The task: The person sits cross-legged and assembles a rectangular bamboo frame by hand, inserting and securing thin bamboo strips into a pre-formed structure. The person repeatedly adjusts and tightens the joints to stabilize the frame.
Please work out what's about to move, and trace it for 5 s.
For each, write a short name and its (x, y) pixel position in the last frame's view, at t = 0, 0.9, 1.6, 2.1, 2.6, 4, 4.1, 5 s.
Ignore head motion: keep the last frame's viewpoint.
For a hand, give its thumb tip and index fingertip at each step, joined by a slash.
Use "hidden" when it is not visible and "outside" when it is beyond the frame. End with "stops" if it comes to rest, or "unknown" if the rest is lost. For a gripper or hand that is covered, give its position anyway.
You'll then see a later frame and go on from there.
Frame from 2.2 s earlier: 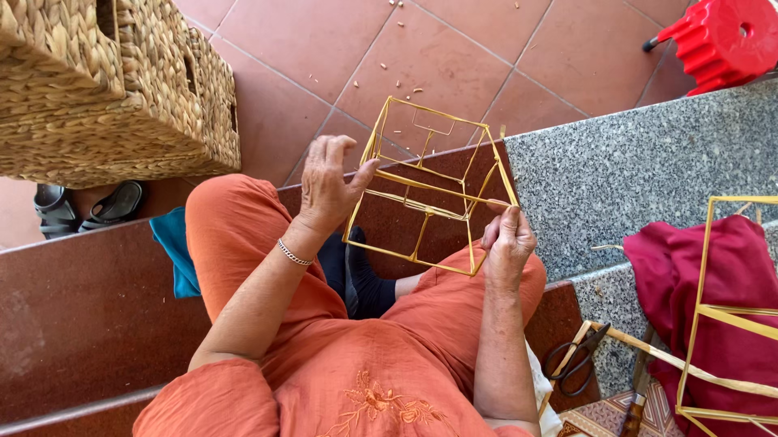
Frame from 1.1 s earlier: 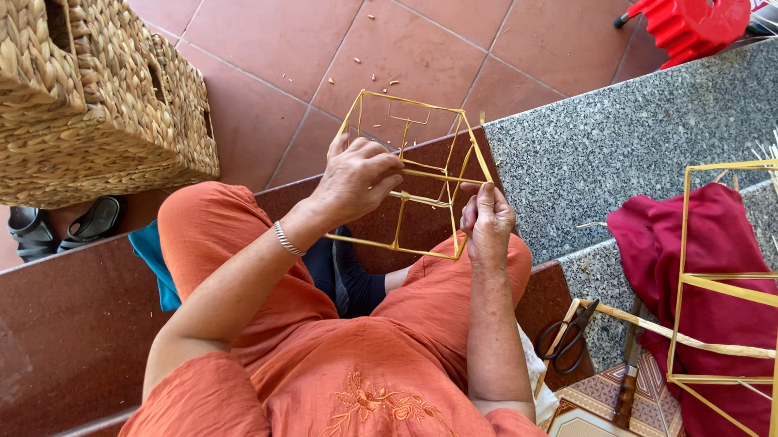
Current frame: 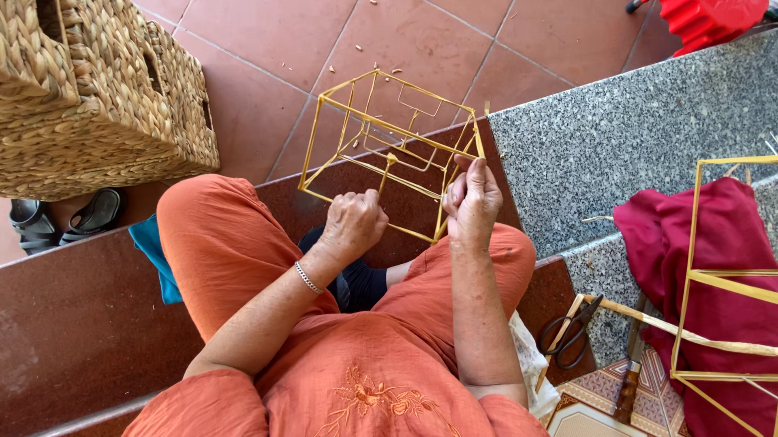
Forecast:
small rectangular bamboo frame: (391, 153) (406, 156) (406, 151) (405, 154) (403, 154) (368, 176) (365, 177) (397, 185)
left hand: (375, 207)/(372, 208) (349, 187)/(355, 181) (365, 182)/(365, 174) (353, 189)/(354, 184) (345, 185)/(347, 179) (418, 205)/(415, 197) (421, 205)/(412, 199) (415, 205)/(408, 204)
right hand: (485, 160)/(457, 160) (391, 222)/(393, 200) (377, 225)/(394, 198) (464, 161)/(446, 153) (429, 205)/(428, 199) (465, 185)/(451, 181) (461, 191)/(462, 179) (471, 201)/(473, 195)

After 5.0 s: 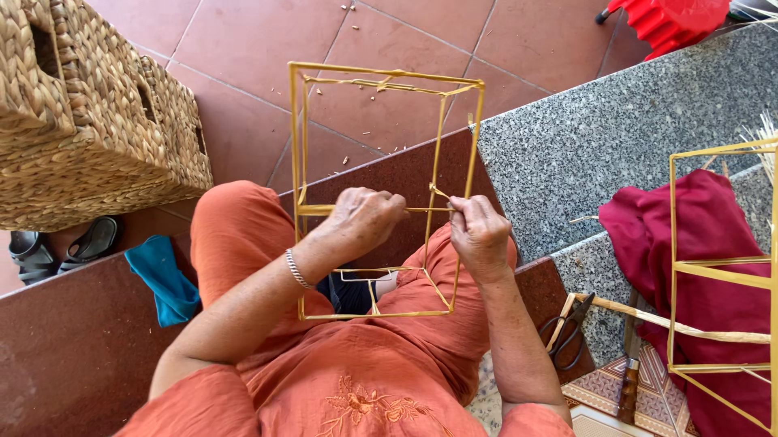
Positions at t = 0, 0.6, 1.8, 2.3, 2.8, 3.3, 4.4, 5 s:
small rectangular bamboo frame: (382, 194) (393, 190) (398, 189) (395, 189) (398, 188) (398, 185) (397, 180) (404, 197)
left hand: (400, 213)/(393, 212) (333, 211)/(331, 206) (412, 219)/(423, 192) (402, 209)/(389, 213) (390, 225)/(394, 217) (347, 216)/(348, 214) (310, 204)/(320, 188) (316, 159)/(337, 150)
right hand: (454, 205)/(455, 199) (465, 206)/(463, 201) (436, 210)/(467, 215) (444, 206)/(465, 217) (421, 217)/(433, 202) (404, 205)/(408, 203) (332, 211)/(322, 199) (329, 222)/(325, 222)

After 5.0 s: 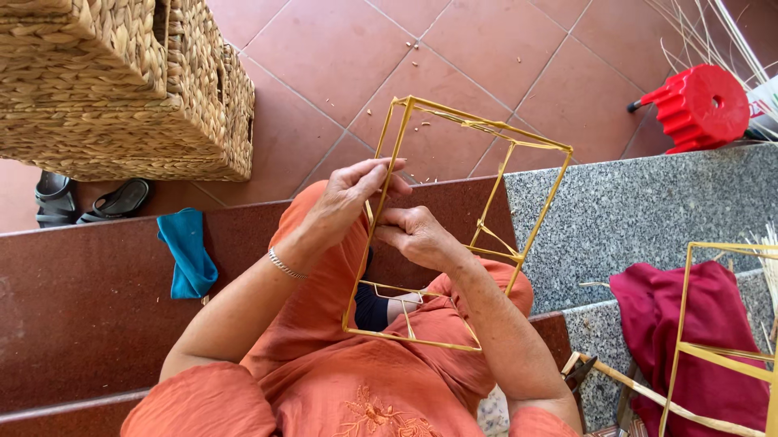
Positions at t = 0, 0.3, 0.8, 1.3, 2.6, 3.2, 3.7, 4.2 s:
small rectangular bamboo frame: (452, 225) (455, 225) (455, 217) (453, 194) (498, 157) (454, 201) (452, 231) (451, 227)
left hand: (382, 171)/(400, 169) (395, 120)/(410, 131) (410, 108)/(424, 122) (378, 144)/(375, 123) (421, 216)/(425, 221) (413, 128)/(429, 149) (425, 165)/(429, 151) (442, 243)/(449, 234)
right hand: (376, 232)/(371, 231) (378, 236)/(379, 235) (381, 234)/(379, 229) (526, 176)/(508, 182) (584, 170)/(561, 172) (504, 247)/(475, 236) (489, 248)/(482, 253) (490, 252)/(497, 243)

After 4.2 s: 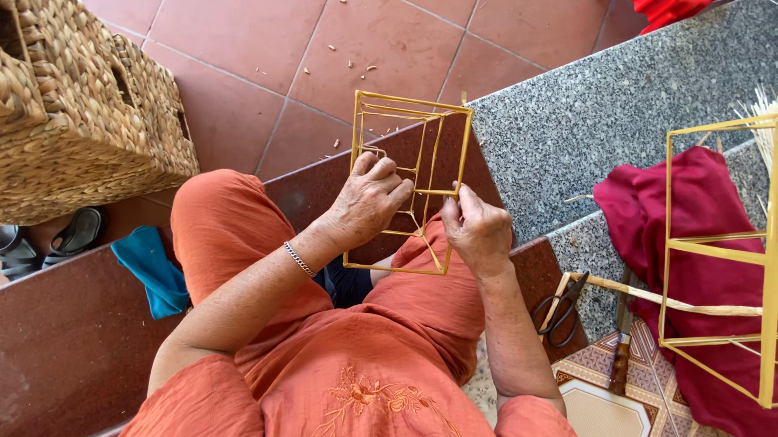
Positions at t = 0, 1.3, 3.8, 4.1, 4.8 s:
small rectangular bamboo frame: (406, 182) (397, 144) hidden (299, 73) (269, 48)
large rectangular bamboo frame: (723, 255) (723, 255) outside outside (452, 127)
left hand: (400, 202)/(405, 190) (446, 152)/(433, 151) unknown
right hand: (452, 198)/(457, 186) (444, 222)/(435, 221) outside outside (627, 143)/(591, 144)

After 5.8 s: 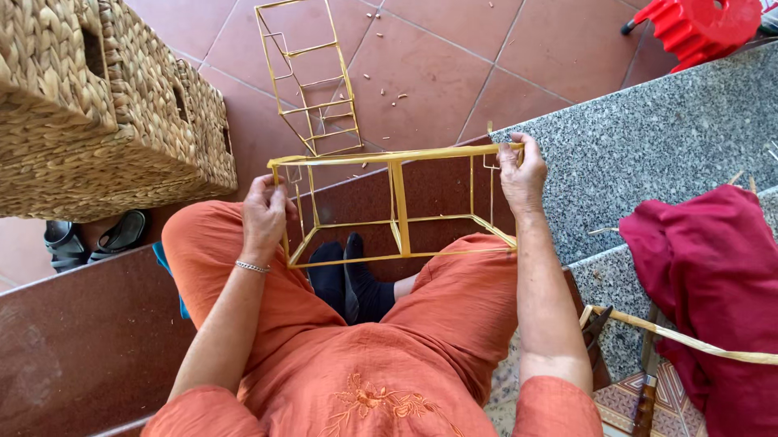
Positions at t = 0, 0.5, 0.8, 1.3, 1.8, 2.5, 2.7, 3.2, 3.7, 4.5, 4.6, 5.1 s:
left hand: (287, 178)/(285, 172) (411, 175)/(414, 161) (445, 168)/(449, 160) (443, 168)/(450, 162) (441, 166)/(442, 163) (450, 167)/(446, 161) (440, 170)/(450, 153) (417, 169)/(410, 171) (414, 161)/(397, 170) (385, 175)/(388, 172) (386, 176)/(387, 169) (395, 170)/(392, 163)
right hand: (500, 139)/(510, 131) (504, 151)/(503, 138) (505, 150)/(504, 139) (482, 165)/(493, 143) (502, 148)/(504, 134) (494, 150)/(493, 148) (504, 151)/(504, 149) (437, 165)/(437, 158) (424, 163)/(431, 162) (408, 168)/(404, 162) (410, 169)/(404, 161) (400, 168)/(399, 162)

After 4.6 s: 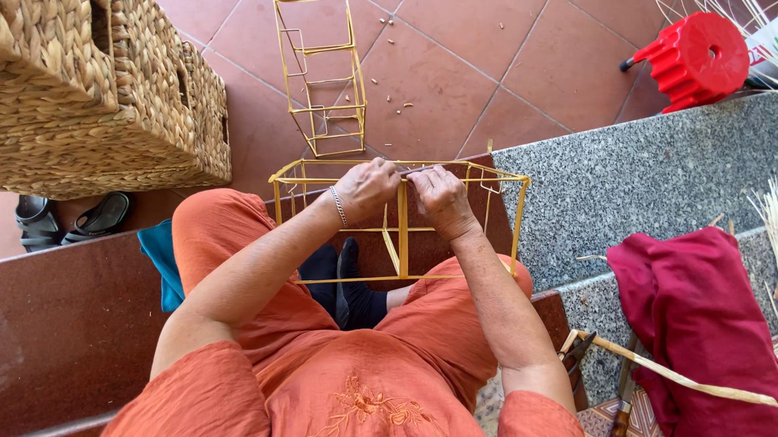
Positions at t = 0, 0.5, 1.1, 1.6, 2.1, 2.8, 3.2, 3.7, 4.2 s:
large rectangular bamboo frame: (400, 220) (400, 219) (405, 218) (404, 217) (404, 216) (406, 217) (417, 221) (423, 220) (398, 229)
left hand: (391, 186)/(393, 179) (402, 181)/(399, 174) (383, 170)/(369, 175) (362, 169)/(366, 140) (294, 172)/(298, 165) (303, 189)/(307, 187) (324, 194)/(332, 203) (409, 193)/(407, 188) (461, 220)/(446, 200)
right hand: (417, 181)/(412, 174) (407, 179)/(407, 174) (404, 176)/(410, 178) (387, 179)/(387, 173) (381, 178)/(391, 177) (379, 182)/(391, 183) (407, 176)/(417, 178) (452, 184)/(444, 186) (462, 195)/(454, 201)

